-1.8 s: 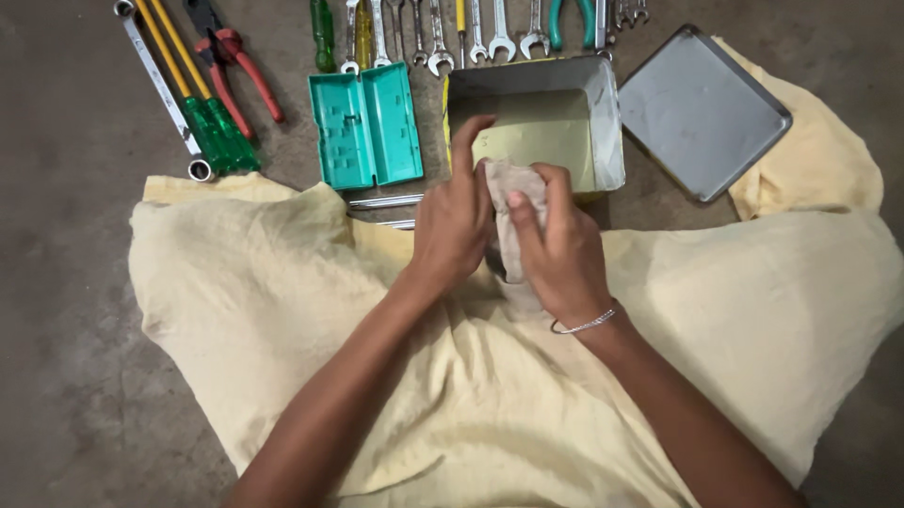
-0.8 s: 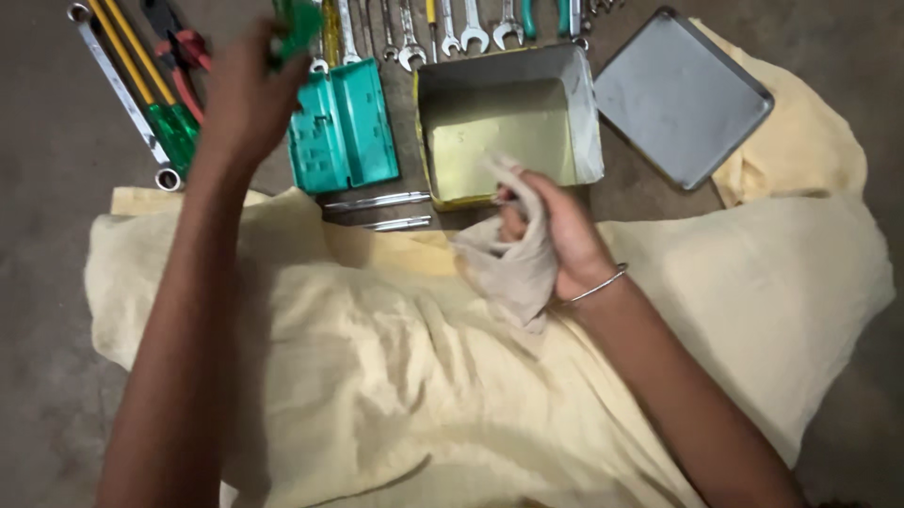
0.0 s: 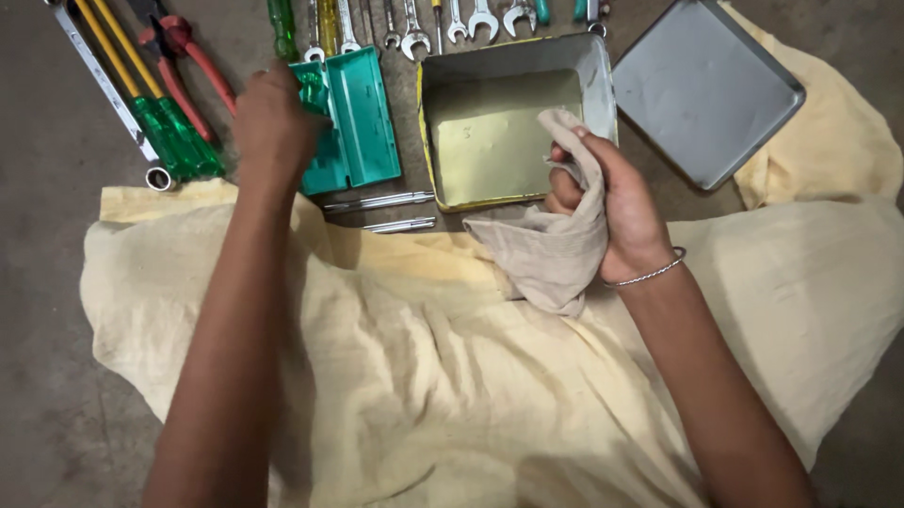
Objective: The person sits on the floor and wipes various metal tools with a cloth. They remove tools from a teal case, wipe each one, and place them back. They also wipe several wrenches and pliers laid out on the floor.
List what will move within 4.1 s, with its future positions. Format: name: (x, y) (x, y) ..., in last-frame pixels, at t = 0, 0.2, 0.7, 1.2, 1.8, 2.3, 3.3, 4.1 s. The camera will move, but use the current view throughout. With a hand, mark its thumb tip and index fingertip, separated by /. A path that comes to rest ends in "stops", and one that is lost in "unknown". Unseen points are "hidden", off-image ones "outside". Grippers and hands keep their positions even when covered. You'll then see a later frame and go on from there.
translucent green screwdriver handle: (312, 99) (323, 123) (319, 126) (320, 130) (326, 127) (317, 136) (306, 156) (306, 156)
steel screwdriver shaft: (377, 199) (377, 199) (377, 199) (377, 199) (377, 199) (377, 199) (377, 203) (399, 193)
left hand: (326, 122)/(290, 86) (334, 125)/(293, 88) (316, 173)/(303, 72) (323, 176)/(301, 68) (321, 176)/(303, 70) (322, 173)/(312, 69) (398, 177)/(403, 184) (398, 184)/(390, 169)
right hand: (586, 131)/(560, 162) (585, 136)/(557, 165) (581, 133)/(557, 163) (571, 139)/(544, 167) (575, 140)/(546, 165) (570, 141)/(546, 168) (580, 139)/(558, 169) (596, 137)/(571, 167)

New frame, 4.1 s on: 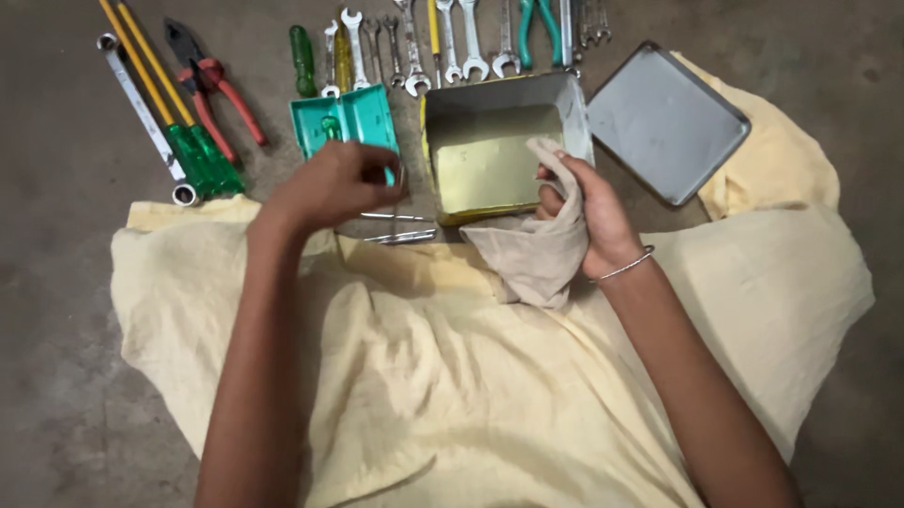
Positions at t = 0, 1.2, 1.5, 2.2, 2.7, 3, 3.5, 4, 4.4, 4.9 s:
grey-beige wiping cloth: (540, 247) (495, 242) (517, 223) (555, 210) (515, 202) (583, 200) (578, 219) (564, 214) (558, 214) (546, 215)
steel screwdriver shaft: (397, 195) (438, 127) (499, 154) (541, 163) (535, 139) (565, 154) (330, 133) (384, 138) (383, 134) (397, 134)
left hand: (396, 193)/(390, 181) (418, 103)/(406, 119) (466, 168)/(454, 172) (496, 191)/(497, 212) (496, 180)/(501, 163) (512, 191)/(527, 189) (347, 167)/(348, 169) (380, 173)/(381, 173) (382, 172)/(383, 177) (417, 162)/(389, 170)
right hand: (565, 155)/(545, 180) (504, 199)/(490, 190) (551, 155)/(544, 150) (622, 126)/(601, 115) (533, 167)/(522, 145) (653, 123)/(645, 116) (656, 132)/(644, 127) (631, 131)/(613, 129) (620, 133)/(602, 130) (606, 135)/(586, 133)

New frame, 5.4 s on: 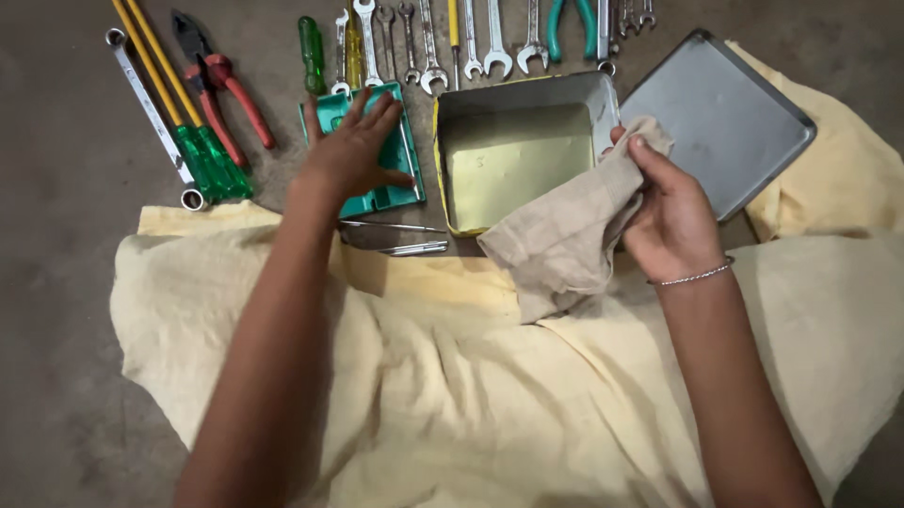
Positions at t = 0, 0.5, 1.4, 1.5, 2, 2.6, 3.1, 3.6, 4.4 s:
grey-beige wiping cloth: (565, 233) (563, 233) (557, 232) (554, 231) (555, 229) (545, 224) (539, 230) (540, 228) (484, 218)
steel screwdriver shaft: (410, 150) (412, 150) (399, 146) (397, 146) (389, 144) stops
steel screwdriver shaft: (410, 246) (410, 246) (410, 246) (410, 246) (410, 246) (410, 246) (408, 247) (406, 248) (427, 227)
left hand: (410, 188)/(394, 99) (424, 196)/(395, 100) (433, 184)/(397, 101) (438, 169)/(399, 94) (430, 270)/(433, 212) (449, 228)/(444, 208) (404, 218)/(410, 218) (401, 217)/(405, 215) (456, 229)/(449, 217)
right hand: (641, 141)/(621, 135) (624, 147)/(604, 143) (607, 151)/(586, 147) (604, 152)/(583, 149) (609, 148)/(588, 142) (592, 149)/(573, 144) (597, 148)/(575, 144) (589, 148)/(570, 144) (480, 239)/(481, 189)

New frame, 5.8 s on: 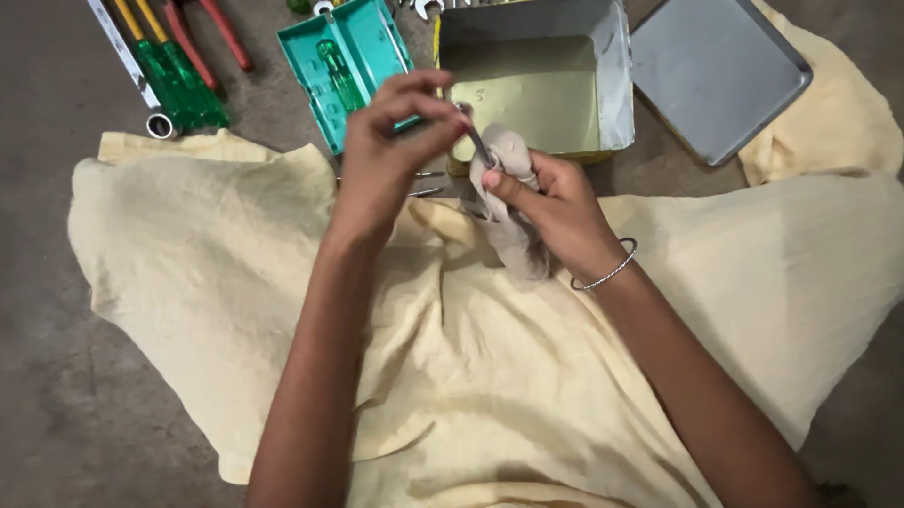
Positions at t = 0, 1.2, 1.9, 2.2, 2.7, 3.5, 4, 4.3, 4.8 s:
grey-beige wiping cloth: (508, 205) (553, 162) (526, 164) (599, 167) (612, 163) (592, 180) (584, 181) stops
steel screwdriver shaft: (477, 141) (536, 119) (498, 139) (507, 105) (556, 81) (468, 32) outside (393, 9) (410, 45)
left hand: (460, 129)/(458, 120) (517, 172)/(519, 174) (486, 136)/(489, 141) (484, 117)/(484, 110) (523, 83)/(524, 84) (312, 5)/outside (339, 34)/(349, 28) (383, 71)/(381, 60) (392, 104)/(411, 84)
right hand: (491, 178)/(477, 170) (558, 110)/(548, 99) (517, 142)/(511, 130) (656, 65)/(649, 52) (685, 55)/(675, 40) (657, 70)/(647, 62) (641, 79)/(632, 69) (637, 80)/(626, 67) (633, 83)/(619, 72)

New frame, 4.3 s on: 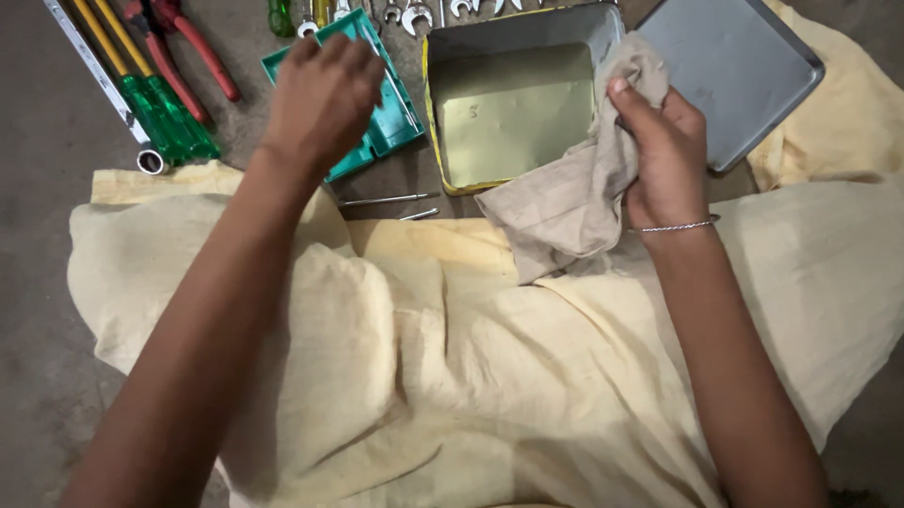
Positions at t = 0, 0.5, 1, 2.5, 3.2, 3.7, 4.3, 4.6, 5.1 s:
grey-beige wiping cloth: (572, 190) (571, 191) (574, 189) (575, 184) (577, 180) (582, 179) (583, 184) (497, 182) (498, 216)
steel screwdriver shaft: (359, 33) (386, 64) (407, 79) (406, 71) (381, 73) stops
steel screwdriver shaft: (386, 199) (386, 199) (386, 199) (386, 199) (386, 199) (407, 188) (480, 149) (476, 149) (492, 130)
left hand: (370, 88)/(366, 78) (382, 119)/(400, 99) (408, 114)/(365, 32) (416, 125)/(369, 42) (420, 129)/(408, 67) (406, 173)/(407, 167) (454, 131)/(457, 130) (480, 132)/(483, 114) (483, 156)/(483, 138)
right hand: (620, 84)/(609, 72) (616, 88)/(602, 77) (618, 86)/(604, 75) (601, 89)/(589, 80) (633, 77)/(620, 70) (640, 76)/(628, 68) (642, 78)/(616, 73) (511, 162)/(492, 140) (486, 173)/(474, 172)

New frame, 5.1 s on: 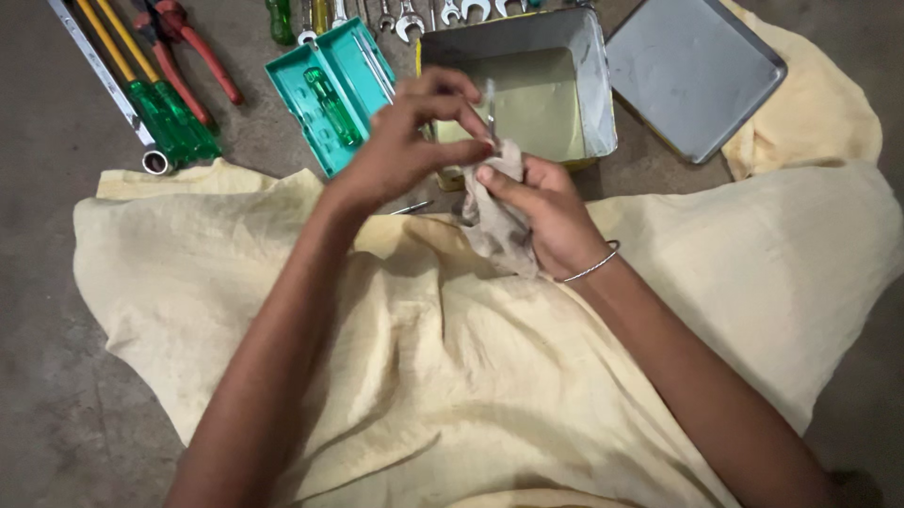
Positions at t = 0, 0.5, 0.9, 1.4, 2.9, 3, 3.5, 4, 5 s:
grey-beige wiping cloth: (497, 214) (493, 217) (526, 174) (530, 178) (595, 161) (594, 162) (583, 167) (578, 171) (587, 171)
teal plastic case: (340, 96) (340, 96) (340, 96) (340, 96) (340, 96) (340, 96) (340, 96) (340, 96) (364, 98)
steel screwdriver shaft: (492, 130) (471, 99) (570, 91) (571, 101) (291, 84) (304, 87) (320, 107) (340, 140) (331, 134)
left hand: (481, 159)/(481, 143) (472, 115)/(463, 108) (482, 119)/(465, 89) (516, 170)/(504, 169) (274, 80)/(256, 101) (271, 93)/(260, 104) (348, 144)/(326, 134) (357, 177)/(311, 79) (341, 167)/(292, 77)
right hand: (484, 174)/(472, 174) (482, 179)/(468, 183) (562, 110)/(534, 115) (568, 115)/(539, 115) (675, 56)/(641, 73) (674, 56)/(642, 70) (651, 62)/(620, 78) (646, 68)/(617, 81) (645, 75)/(614, 84)

